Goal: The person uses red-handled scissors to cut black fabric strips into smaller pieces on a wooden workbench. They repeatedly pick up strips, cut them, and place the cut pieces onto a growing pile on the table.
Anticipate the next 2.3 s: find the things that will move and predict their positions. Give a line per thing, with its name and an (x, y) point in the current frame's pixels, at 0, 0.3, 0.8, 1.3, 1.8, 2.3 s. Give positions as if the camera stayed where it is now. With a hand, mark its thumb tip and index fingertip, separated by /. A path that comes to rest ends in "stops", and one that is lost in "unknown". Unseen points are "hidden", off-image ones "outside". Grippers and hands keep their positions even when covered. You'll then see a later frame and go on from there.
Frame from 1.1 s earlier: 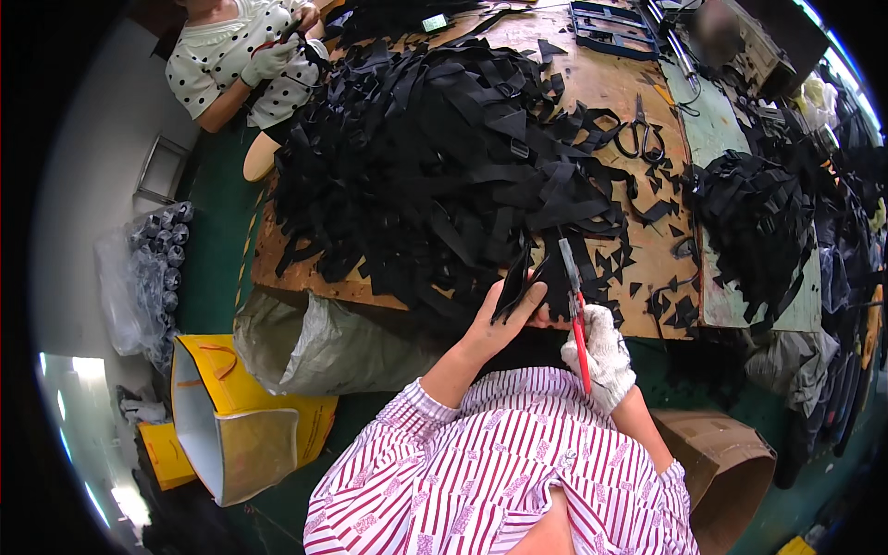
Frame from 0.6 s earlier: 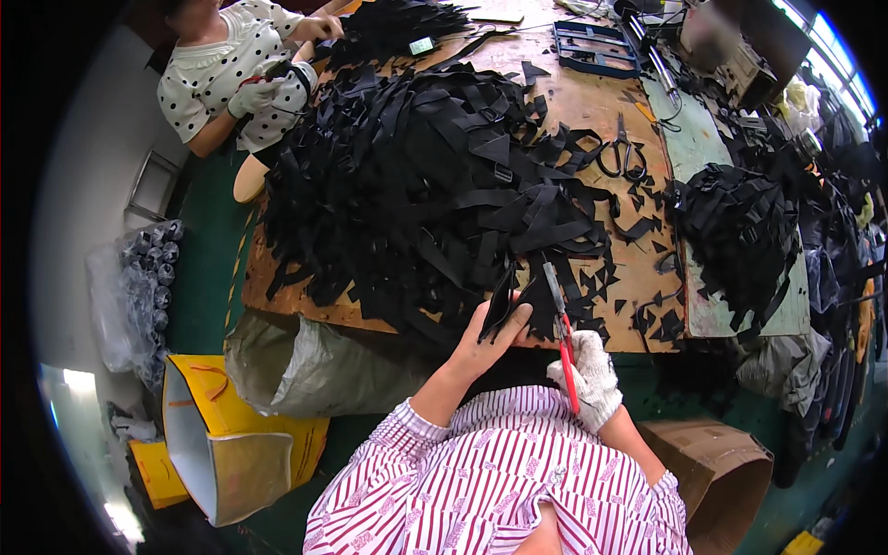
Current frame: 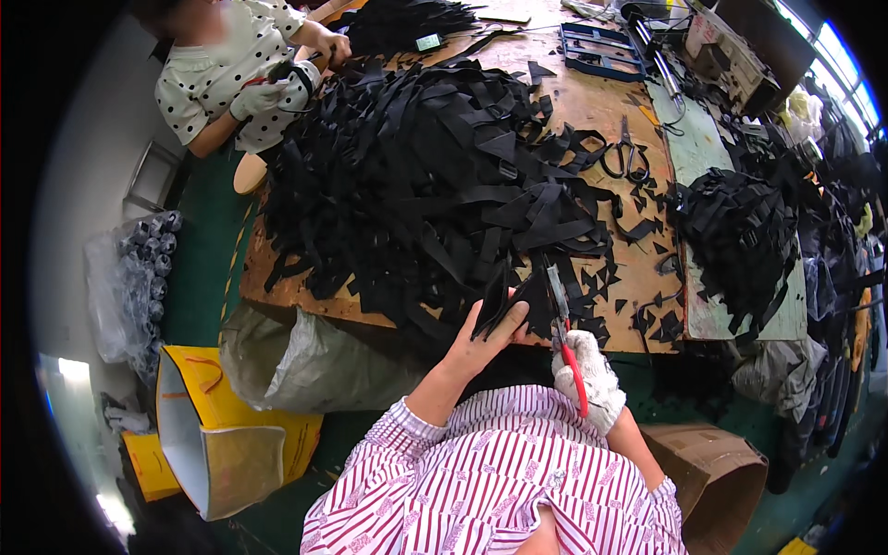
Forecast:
red-handled scissors: (565, 333) (592, 326) (588, 333) (582, 330) (588, 333) (592, 343)
bunch of black fabric strips: (495, 302) (455, 274) (429, 225) (423, 223) (434, 250) (474, 290)
left hand: (522, 314)/(525, 307) (486, 296)/(499, 282) (439, 222)/(430, 209) (426, 209)/(413, 209) (480, 256)/(491, 241) (503, 307)/(508, 301)
right hand: (559, 368)/(567, 340) (577, 351)/(580, 341) (575, 361)/(577, 352) (575, 366)/(577, 358) (580, 364)/(582, 350) (584, 364)/(587, 351)

